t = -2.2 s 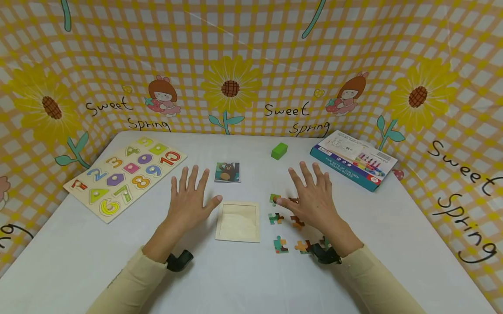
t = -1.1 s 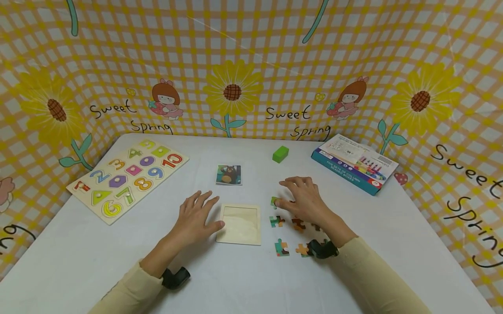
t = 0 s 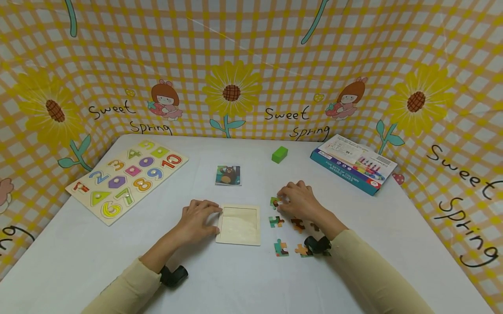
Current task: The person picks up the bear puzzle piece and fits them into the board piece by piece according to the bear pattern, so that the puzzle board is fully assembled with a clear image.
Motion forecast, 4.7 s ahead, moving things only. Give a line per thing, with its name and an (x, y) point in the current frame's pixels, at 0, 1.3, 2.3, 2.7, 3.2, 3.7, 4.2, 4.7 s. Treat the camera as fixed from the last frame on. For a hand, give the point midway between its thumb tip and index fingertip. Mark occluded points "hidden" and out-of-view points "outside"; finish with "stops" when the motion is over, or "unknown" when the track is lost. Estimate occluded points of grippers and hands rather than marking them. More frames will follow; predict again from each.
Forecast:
green corner puzzle piece: (276, 202) (275, 203) (258, 204) (246, 209) (236, 211) stops
right hand: (291, 201) (292, 202) (275, 205) (263, 208) (254, 210) stops

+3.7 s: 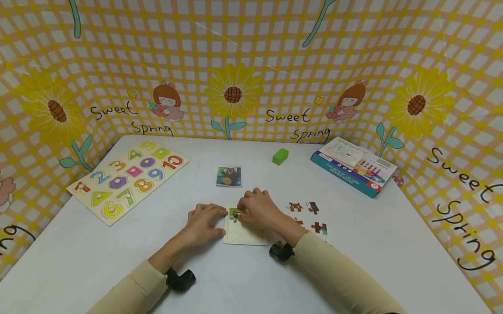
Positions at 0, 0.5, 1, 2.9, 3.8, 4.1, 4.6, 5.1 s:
brown bear-face puzzle piece: (296, 207) (296, 207) (296, 207) (296, 207) (295, 207) (295, 207) (293, 205) (281, 206)
right hand: (253, 212) (252, 213) (252, 213) (309, 205) (311, 206) (311, 207) (309, 205) (296, 206)

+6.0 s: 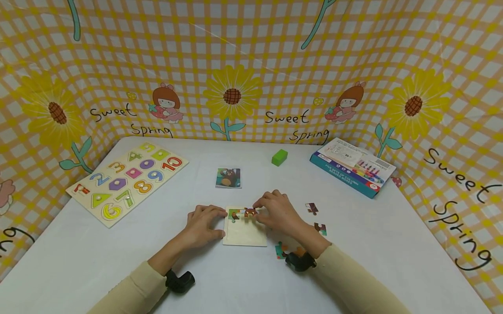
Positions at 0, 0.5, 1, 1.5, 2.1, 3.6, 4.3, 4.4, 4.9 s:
left hand: (240, 222) (240, 223) (240, 223) (241, 222) (251, 212) stops
right hand: (267, 212) (263, 213) (262, 213) (262, 214) (262, 215) (263, 214) (287, 206) (292, 204) (317, 204)

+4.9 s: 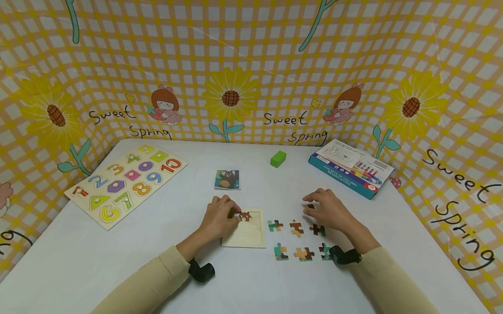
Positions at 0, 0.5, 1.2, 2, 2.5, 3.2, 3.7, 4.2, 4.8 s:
purple corner puzzle piece: (310, 208) (311, 210) (311, 210) (307, 206) (291, 210) (266, 214) (256, 216) stops
right hand: (316, 205) (326, 206) (326, 208) (323, 206) (308, 209) (282, 214) (274, 215) stops

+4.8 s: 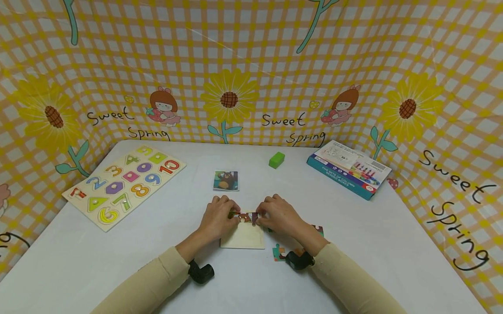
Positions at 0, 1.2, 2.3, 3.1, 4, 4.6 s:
left hand: (253, 214) (262, 216) (241, 221) (240, 226) stops
right hand: (270, 217) (269, 216) (269, 217) (270, 216) (289, 224) (289, 225)

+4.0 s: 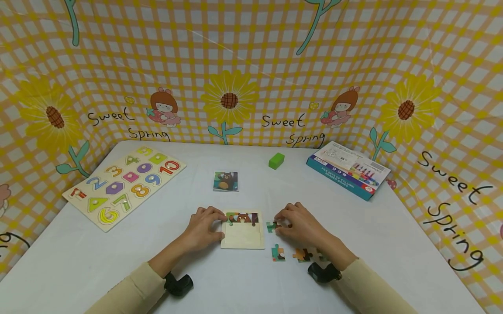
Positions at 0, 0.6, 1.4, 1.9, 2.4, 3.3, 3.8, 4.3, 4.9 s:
teal and brown edge puzzle piece: (273, 227) (274, 227) (274, 227) (269, 224) (253, 224) (234, 226) stops
right hand: (288, 225) (289, 225) (289, 226) (284, 223) (269, 222) (251, 225) stops

